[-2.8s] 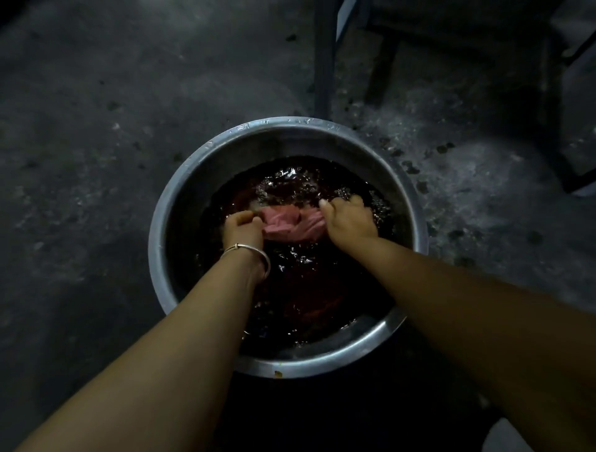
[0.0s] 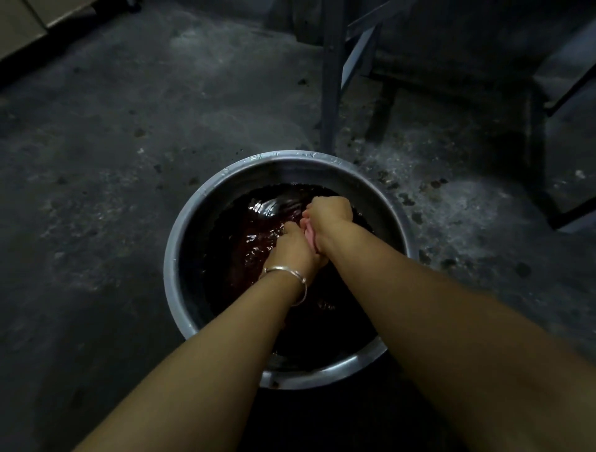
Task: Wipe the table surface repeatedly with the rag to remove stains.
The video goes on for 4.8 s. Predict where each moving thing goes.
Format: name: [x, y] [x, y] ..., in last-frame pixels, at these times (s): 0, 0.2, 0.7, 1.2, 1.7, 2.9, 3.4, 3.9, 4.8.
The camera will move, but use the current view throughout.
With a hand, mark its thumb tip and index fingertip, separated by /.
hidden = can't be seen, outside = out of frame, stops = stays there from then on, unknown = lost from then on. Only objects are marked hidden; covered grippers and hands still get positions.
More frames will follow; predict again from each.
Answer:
pink rag: [310, 234] [312, 230] [313, 228] [310, 232] [288, 220] outside hidden hidden hidden
left hand: [319, 249]/[301, 239] [333, 248]/[329, 256] [328, 242]/[325, 237] [312, 247]/[295, 226] [289, 250]/[284, 236] outside unknown
right hand: [310, 200]/[301, 206] [311, 166]/[281, 190] [305, 183]/[295, 195] [320, 206]/[312, 201] [296, 177]/[296, 201] outside unknown

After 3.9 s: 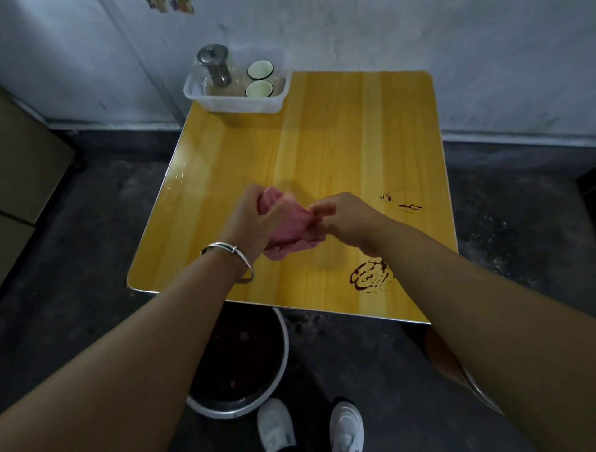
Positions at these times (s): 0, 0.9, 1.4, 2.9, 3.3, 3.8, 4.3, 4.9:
pink rag: [290, 225] [278, 169] [312, 180] [326, 208] [330, 212] [397, 199] [378, 198] [417, 207]
left hand: [290, 196]/[280, 202] [292, 149]/[286, 142] [291, 210]/[288, 200] [299, 218]/[311, 215] [285, 221]/[296, 204] [337, 194]/[330, 183] [326, 197]/[324, 183] [327, 200]/[325, 183]
right hand: [310, 233]/[298, 223] [280, 174]/[281, 156] [317, 165]/[313, 157] [369, 197]/[361, 195] [301, 201]/[319, 193] [386, 187]/[402, 170] [369, 192]/[376, 175] [413, 195]/[433, 184]

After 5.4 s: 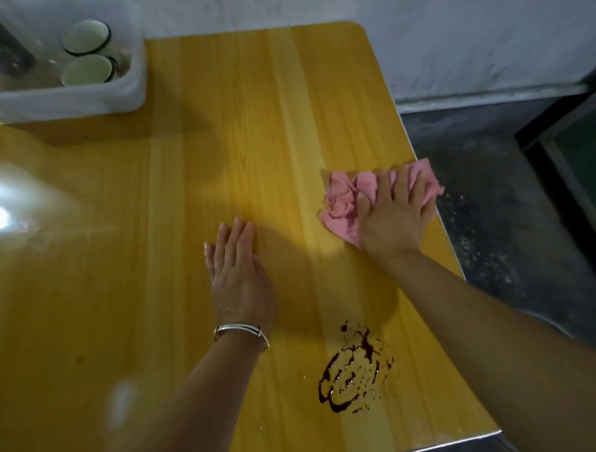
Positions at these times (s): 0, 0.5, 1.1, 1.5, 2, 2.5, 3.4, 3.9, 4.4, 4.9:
pink rag: [377, 202] [362, 187] [300, 244] [349, 246] [405, 254] [444, 306] [417, 279] [328, 250] [349, 244] [375, 248]
left hand: [252, 253]/[246, 221] [250, 253]/[247, 220] [213, 277]/[220, 233] [228, 310]/[234, 271] [283, 288]/[277, 256] [303, 280]/[294, 244] [299, 280]/[291, 242] [282, 289]/[274, 240] [352, 266]/[347, 242] [347, 242]/[345, 204]
right hand: [368, 189]/[392, 162] [341, 177]/[363, 153] [270, 243]/[289, 206] [334, 244]/[344, 205] [383, 239]/[415, 212] [426, 290]/[458, 267] [405, 265]/[433, 239] [337, 226]/[331, 199] [383, 226]/[377, 220] [376, 213]/[370, 206]

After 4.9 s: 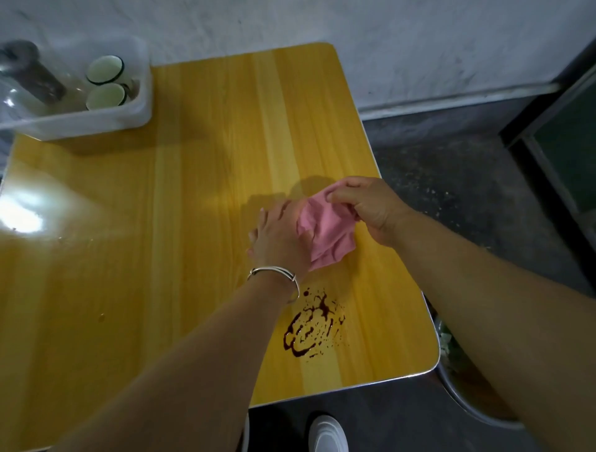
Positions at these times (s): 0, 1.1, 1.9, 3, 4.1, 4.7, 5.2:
pink rag: [326, 226] [299, 202] [286, 163] [293, 217] [357, 308] [346, 317] [343, 313]
left hand: [304, 222]/[303, 193] [301, 201]/[283, 174] [226, 156]/[230, 158] [247, 202]/[243, 182] [216, 310]/[217, 284] [212, 326]/[218, 289] [213, 326]/[219, 291]
right hand: [325, 199]/[320, 193] [308, 187]/[286, 169] [346, 91]/[314, 91] [324, 175]/[324, 173] [331, 295]/[350, 272] [319, 303]/[342, 277] [306, 317]/[321, 289]

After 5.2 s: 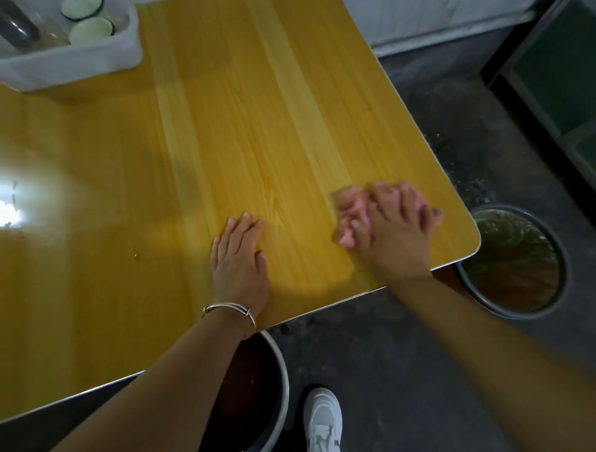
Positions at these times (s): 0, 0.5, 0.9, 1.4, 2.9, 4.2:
pink rag: [384, 216] [320, 252] [288, 256] [284, 220] [187, 251] [234, 241]
left hand: [257, 246]/[257, 212] [230, 253]/[253, 217] [224, 253]/[251, 221] [222, 250]/[238, 222] [131, 261]/[158, 244] [221, 208]/[222, 232]
right hand: [351, 223]/[355, 203] [300, 265]/[305, 242] [259, 270]/[271, 243] [254, 221]/[264, 192] [171, 248]/[167, 217] [235, 230]/[226, 222]

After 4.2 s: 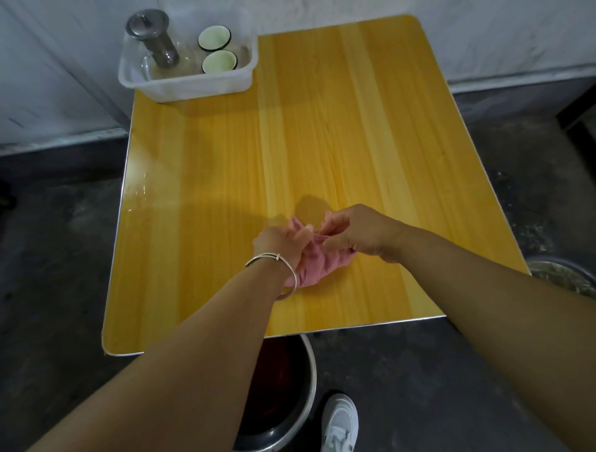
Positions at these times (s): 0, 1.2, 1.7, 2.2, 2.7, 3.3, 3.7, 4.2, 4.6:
pink rag: [317, 254] [312, 183] [319, 202] [331, 221] [323, 217] [330, 188] [296, 190] [335, 142] [417, 49]
left hand: [310, 226]/[304, 244] [271, 186]/[286, 163] [309, 200]/[340, 199] [314, 196]/[341, 181] [328, 186]/[327, 157] [316, 153]/[297, 156] [288, 143]/[255, 157] [299, 150]/[285, 137] [378, 77]/[367, 74]
right hand: [321, 247]/[314, 239] [404, 127]/[407, 121] [321, 164]/[328, 135] [351, 181]/[338, 159] [357, 183]/[358, 159] [403, 138]/[396, 130] [352, 164]/[341, 153] [397, 79]/[398, 79] [472, 40]/[473, 45]

